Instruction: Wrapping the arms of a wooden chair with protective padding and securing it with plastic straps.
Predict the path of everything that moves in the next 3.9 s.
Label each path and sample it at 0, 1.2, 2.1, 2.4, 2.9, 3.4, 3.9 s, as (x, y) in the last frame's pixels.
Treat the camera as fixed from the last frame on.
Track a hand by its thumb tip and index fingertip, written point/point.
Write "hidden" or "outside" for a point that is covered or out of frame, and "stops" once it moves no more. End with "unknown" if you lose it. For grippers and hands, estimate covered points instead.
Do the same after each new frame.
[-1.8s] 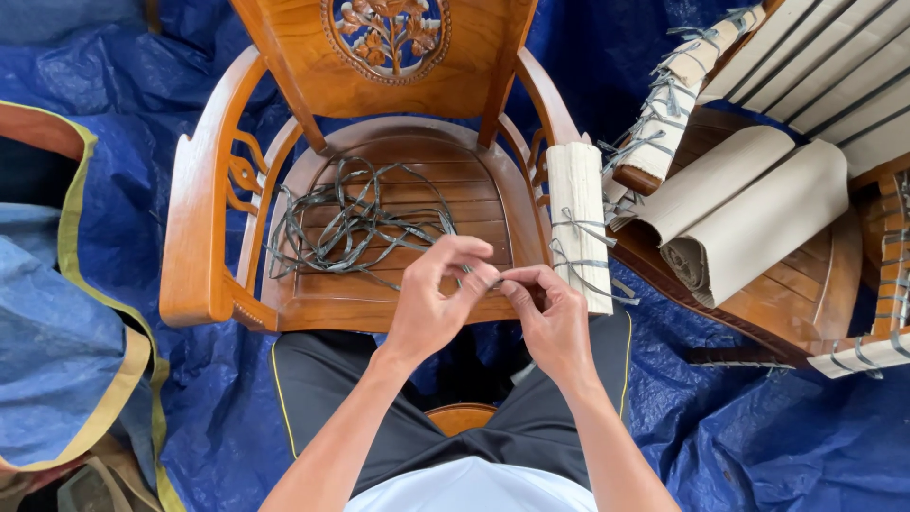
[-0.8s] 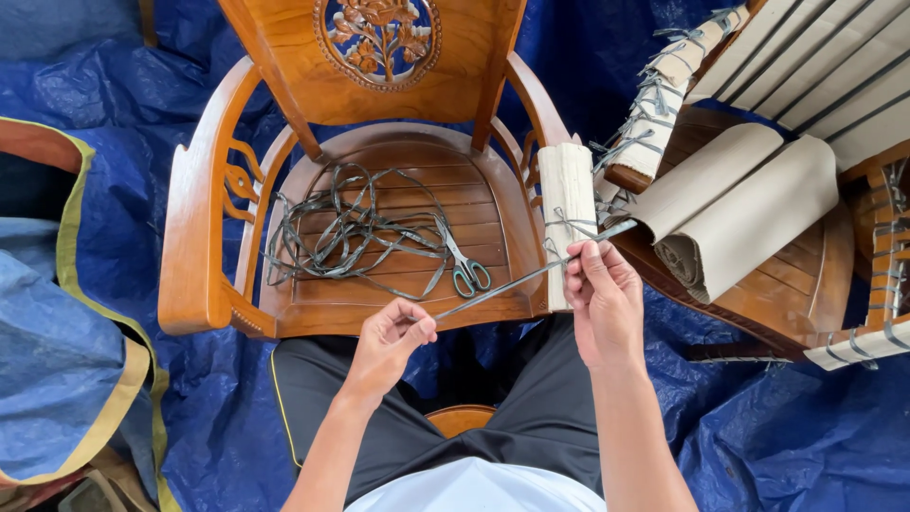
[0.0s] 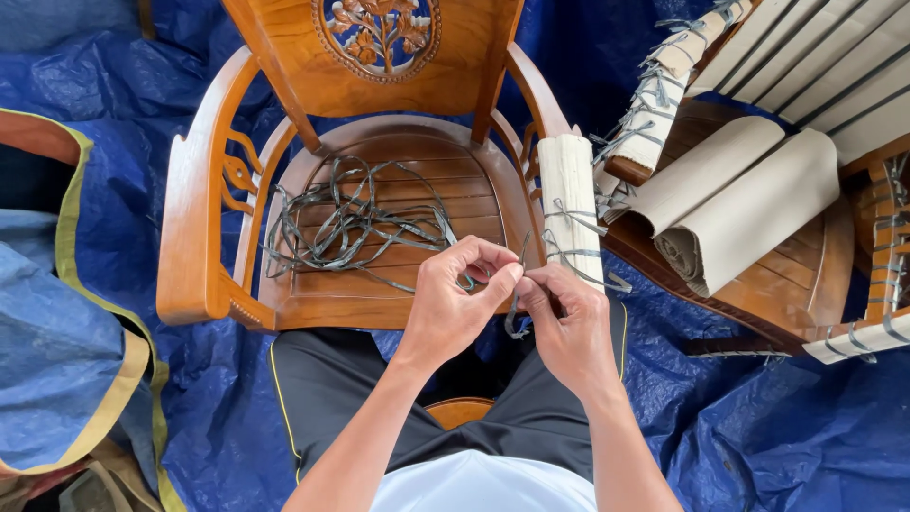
short grey plastic strap: (516, 292) (508, 284) (510, 293) (507, 308) (512, 293) stops
right hand: (520, 282)/(519, 284) (516, 277)/(519, 275) (521, 266)/(524, 255) (523, 257)/(527, 255) (525, 258)/(528, 257) (528, 261)/(527, 264) (528, 260)/(530, 265)

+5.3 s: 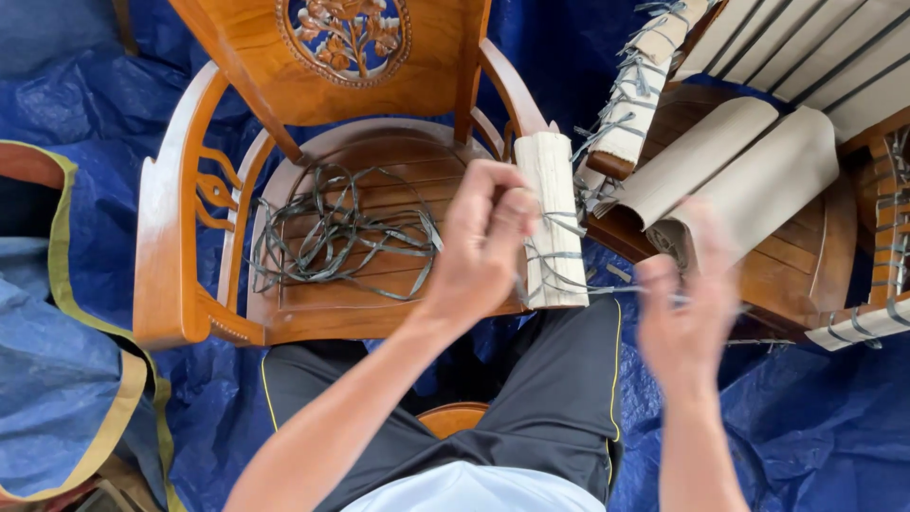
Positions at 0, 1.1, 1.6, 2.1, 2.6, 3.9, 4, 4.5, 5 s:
short grey plastic strap: (604, 290) hidden (508, 206) (570, 150) (517, 155) (513, 219) (512, 216) (535, 196) (545, 200)
left hand: (524, 190)/(525, 197) (521, 234)/(524, 227) (489, 209)/(490, 210) (489, 200)/(483, 200) (501, 177)/(491, 175) (512, 194)/(506, 218) (517, 185)/(513, 226) (488, 197)/(500, 194) (483, 192)/(486, 196)
right hand: (650, 252)/(688, 200) (547, 221)/(544, 213) (607, 196)/(592, 198) (566, 181)/(560, 180) (530, 173)/(533, 174) (534, 208)/(523, 197) (531, 209)/(523, 199) (549, 190)/(549, 190) (576, 187)/(569, 199)

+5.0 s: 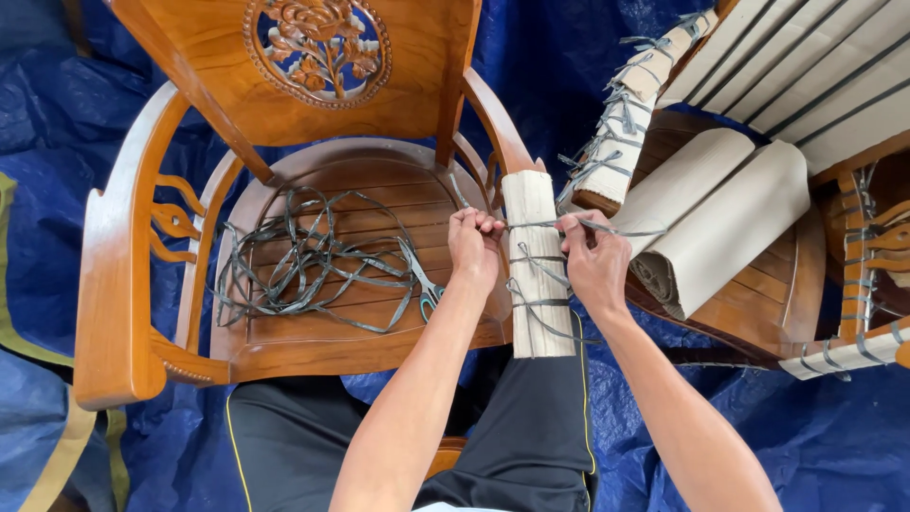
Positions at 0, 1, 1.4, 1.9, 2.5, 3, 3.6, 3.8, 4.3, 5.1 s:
short grey plastic strap: (535, 223) (527, 226) (534, 228) (522, 225) (508, 214) (516, 214) (522, 220) (514, 237) (516, 234) (526, 231)
left hand: (470, 209)/(473, 213) (480, 212)/(482, 215) (480, 214)/(481, 218) (471, 220)/(475, 225) (501, 184)/(505, 187) (508, 235)/(494, 243) (520, 225)/(514, 200) (519, 227)/(512, 205) (517, 222)/(502, 201) (491, 225)/(488, 223)
right hand: (567, 216)/(560, 226) (539, 230)/(534, 216) (536, 227)/(533, 221) (524, 206)/(523, 220) (516, 219)/(519, 227) (512, 213)/(519, 226) (519, 228)/(526, 231) (520, 230)/(522, 221) (523, 221)/(528, 213) (547, 240)/(554, 235)

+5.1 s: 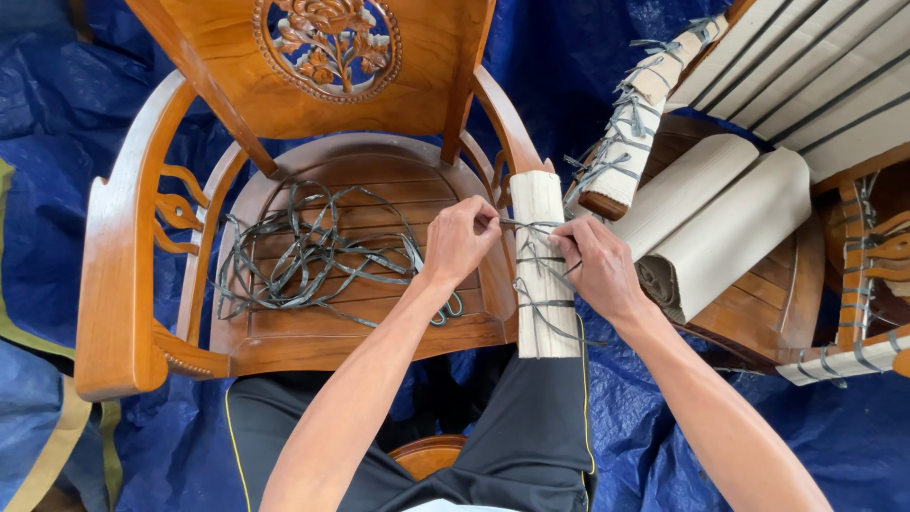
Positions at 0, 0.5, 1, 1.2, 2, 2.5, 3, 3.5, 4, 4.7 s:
tangled bundle of grey plastic strapping: (304, 253) (304, 253) (304, 253) (304, 253) (302, 254) (309, 248) (265, 266) (294, 282) stops
scissors with teal and black handles: (431, 287) (431, 287) (431, 287) (431, 287) (424, 289) (442, 292) (406, 300) (406, 300) (406, 300) (436, 305)
left hand: (497, 222)/(494, 220) (443, 257)/(440, 236) (373, 291)/(369, 281) (387, 300)/(389, 294) (367, 331)/(369, 327) (399, 286)/(403, 272) (390, 221)/(374, 177) (210, 160)/(193, 139) (388, 293)/(413, 270) (378, 280)/(390, 271)
right hand: (553, 238)/(560, 234) (530, 298)/(541, 279) (508, 305)/(511, 289) (508, 305)/(510, 290) (447, 314)/(450, 301) (463, 320)/(467, 307) (391, 279)/(414, 226) (487, 296)/(481, 315) (433, 370)/(432, 378) (459, 315)/(465, 302)

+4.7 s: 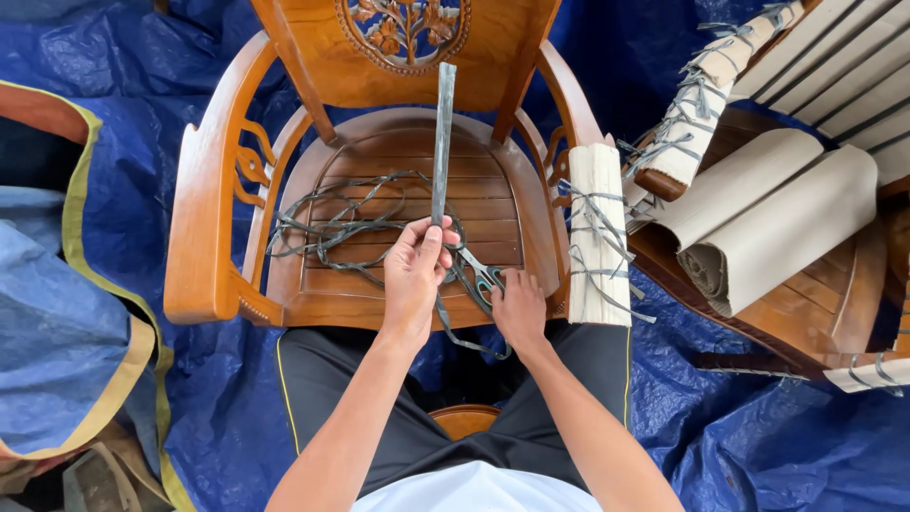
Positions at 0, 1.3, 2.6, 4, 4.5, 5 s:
tangled bundle of grey plastic strapping: (358, 230) (382, 225) (364, 231) (366, 238) stops
scissors with teal and black handles: (479, 273) (455, 317) (467, 290) (456, 263) (506, 296) (506, 296)
short grey plastic strap: hidden hidden (380, 239) (438, 207) (476, 251) (518, 253)
left hand: (440, 230)/(450, 223) (288, 165)/(328, 175) (469, 226)/(473, 227) (486, 290)/(482, 290) (491, 337)/(478, 355) (490, 300)/(482, 292)
right hand: (498, 286)/(505, 275) (469, 353)/(439, 359) (461, 320)/(460, 325) (476, 286)/(490, 283) (493, 253)/(466, 265) (481, 321)/(491, 315)

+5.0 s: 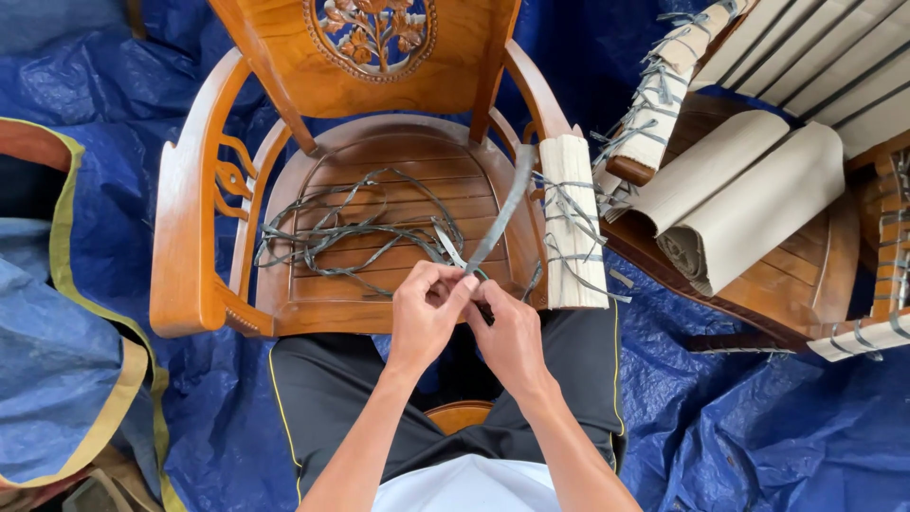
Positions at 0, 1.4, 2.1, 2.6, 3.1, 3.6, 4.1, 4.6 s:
short grey plastic strap: (495, 235) (467, 214) (515, 241) (498, 256) (495, 253) (500, 256) (509, 259) (513, 259)
left hand: (471, 281)/(463, 276) (476, 235)/(470, 220) (508, 276)/(495, 268) (507, 264)/(495, 257) (508, 265)/(492, 262) (508, 260)/(492, 255) (509, 261)/(496, 257) (510, 260)/(507, 253)
right hand: (463, 302)/(473, 296) (500, 307)/(499, 310) (513, 258)/(514, 256) (505, 271)/(508, 266) (506, 272)/(511, 265) (506, 272)/(508, 260) (518, 262)/(516, 247) (523, 259)/(524, 256)

